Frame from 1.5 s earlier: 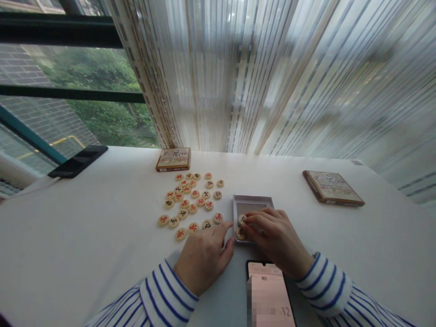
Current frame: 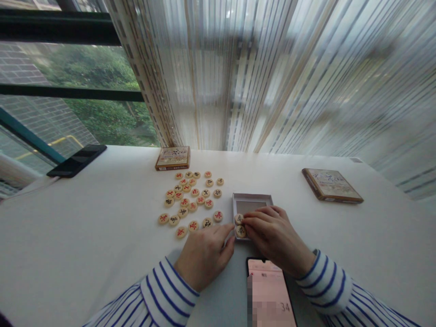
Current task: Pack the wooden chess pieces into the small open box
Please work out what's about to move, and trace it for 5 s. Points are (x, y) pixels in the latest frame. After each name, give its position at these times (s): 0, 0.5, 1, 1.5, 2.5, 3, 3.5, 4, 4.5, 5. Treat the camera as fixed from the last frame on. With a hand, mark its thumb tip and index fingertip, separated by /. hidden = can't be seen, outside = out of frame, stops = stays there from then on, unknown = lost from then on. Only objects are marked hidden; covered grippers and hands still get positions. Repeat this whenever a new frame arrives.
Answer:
round wooden chess piece with black character: (183, 213) (183, 213) (183, 213) (183, 213) (181, 212) (180, 212) (181, 210) (190, 211) (231, 205) (247, 216)
left hand: (232, 238)/(236, 229) (231, 238)/(236, 228) (207, 210)/(209, 209) (169, 197)/(171, 196) (172, 213)/(177, 207) (181, 215)/(181, 208) (182, 213)/(183, 207) (194, 214)/(199, 201) (238, 215)/(233, 200) (247, 220)/(244, 209)
right hand: (246, 228)/(240, 224) (247, 228)/(240, 225) (260, 219)/(254, 208) (259, 220)/(258, 214) (233, 220)/(230, 209) (241, 226)/(237, 218) (244, 225)/(240, 219) (250, 222)/(243, 219) (265, 214)/(260, 212) (251, 225)/(248, 211)

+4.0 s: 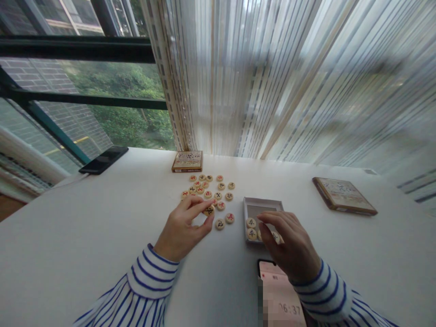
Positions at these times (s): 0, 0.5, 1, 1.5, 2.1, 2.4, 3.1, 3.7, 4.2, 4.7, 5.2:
round wooden chess piece with black character: (208, 210) (248, 207) (261, 218) (274, 209) (264, 221) (262, 222) stops
left hand: (211, 213)/(216, 201) (254, 216)/(248, 202) (262, 221)/(257, 212) (248, 220)/(251, 216) (255, 237)/(263, 222) (252, 236)/(261, 223) (252, 236)/(262, 224) (254, 232)/(251, 238) (240, 240)/(240, 229) (211, 212)/(208, 213) (199, 175)/(200, 171)
right hand: (263, 224)/(257, 221) (279, 217)/(274, 215) (264, 227)/(262, 213) (276, 215)/(273, 206) (265, 226)/(263, 221) (265, 227)/(262, 227) (267, 224)/(264, 223) (282, 218)/(282, 222) (276, 220)/(280, 217) (274, 218)/(277, 214) (273, 212)/(273, 206)

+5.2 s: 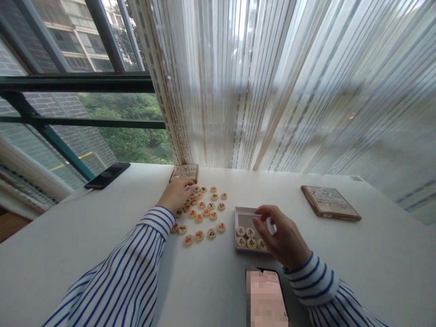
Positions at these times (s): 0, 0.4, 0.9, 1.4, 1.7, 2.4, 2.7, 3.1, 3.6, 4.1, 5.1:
round wooden chess piece with black character: (197, 188) (195, 187) (197, 185) (225, 200) (245, 216) (248, 224) (248, 226) (249, 227) (250, 228) (256, 224) (267, 224)
left hand: (194, 187)/(194, 183) (198, 190)/(198, 187) (199, 186)/(199, 182) (228, 207)/(228, 195) (246, 221)/(243, 209) (246, 226)/(245, 220) (245, 224)/(248, 220) (245, 227)/(245, 222) (246, 228)/(243, 219) (245, 226)/(243, 221) (253, 248)/(258, 235)
right hand: (256, 220)/(257, 214) (262, 221)/(261, 217) (261, 221)/(261, 217) (259, 223)/(257, 219) (261, 224)/(256, 217) (252, 231)/(252, 225) (250, 234)/(249, 224) (250, 235)/(251, 226) (253, 237)/(250, 222) (258, 232)/(254, 219) (270, 229)/(263, 221)

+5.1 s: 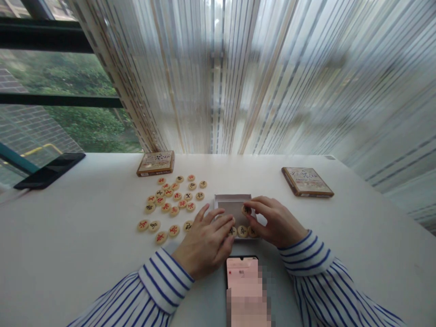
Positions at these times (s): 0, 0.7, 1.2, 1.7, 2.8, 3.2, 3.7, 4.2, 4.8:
round wooden chess piece with black character: (247, 210) (241, 216) (240, 219) stops
left hand: (232, 237)/(237, 222) (230, 234)/(236, 223) (225, 229)/(231, 221) (226, 230)/(232, 222) (231, 237)/(238, 228) (205, 214)/(206, 225) (172, 197)/(177, 200) (163, 199)/(166, 194) (161, 201)/(164, 194)
right hand: (249, 215)/(242, 207) (243, 221)/(242, 219) (241, 223)/(242, 223) (241, 224)/(241, 224) (247, 213)/(245, 213) (257, 201)/(256, 197) (254, 206)/(250, 200) (253, 204)/(250, 198) (250, 202)/(250, 192)

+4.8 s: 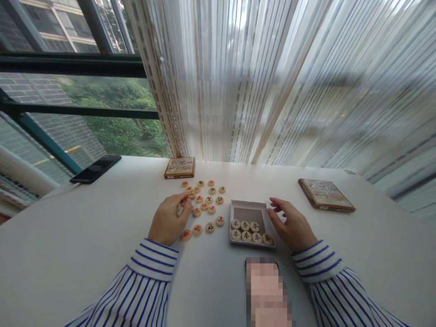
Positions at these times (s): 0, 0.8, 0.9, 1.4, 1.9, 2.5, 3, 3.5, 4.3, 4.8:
left hand: (190, 201)/(190, 196) (174, 197)/(175, 195) (172, 196)/(172, 193) (172, 196)/(173, 196) (170, 196)/(170, 193) (163, 197)/(165, 193) (180, 218)/(183, 216) (181, 223)/(184, 219) (173, 209)/(180, 210) (169, 200)/(170, 198)
right hand: (270, 210)/(269, 200) (269, 211)/(266, 204) (269, 211)/(266, 205) (268, 211)/(265, 206) (267, 212)/(263, 207) (250, 208)/(245, 202) (238, 206)/(233, 201) (253, 217)/(247, 212) (221, 230)/(215, 226) (213, 231)/(212, 228)

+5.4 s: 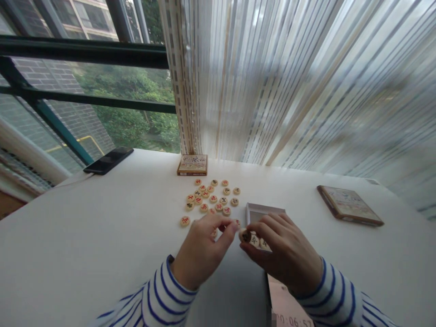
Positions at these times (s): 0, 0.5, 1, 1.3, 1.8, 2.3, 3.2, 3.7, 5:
round wooden chess piece with black character: (245, 236) (268, 262) (268, 261) (270, 263) (293, 228) (286, 234) stops
left hand: (235, 226)/(238, 231) (264, 257)/(269, 257) (267, 256)/(269, 255) (267, 257)/(264, 254) (255, 251)/(259, 246) (256, 252)/(260, 248) unknown
right hand: (244, 241)/(247, 235) (269, 274)/(270, 257) (270, 269)/(271, 254) (274, 270)/(269, 254) (296, 232)/(292, 225) (290, 236)/(285, 231) (288, 236)/(283, 235) (292, 239)/(285, 237) (291, 247)/(283, 244)

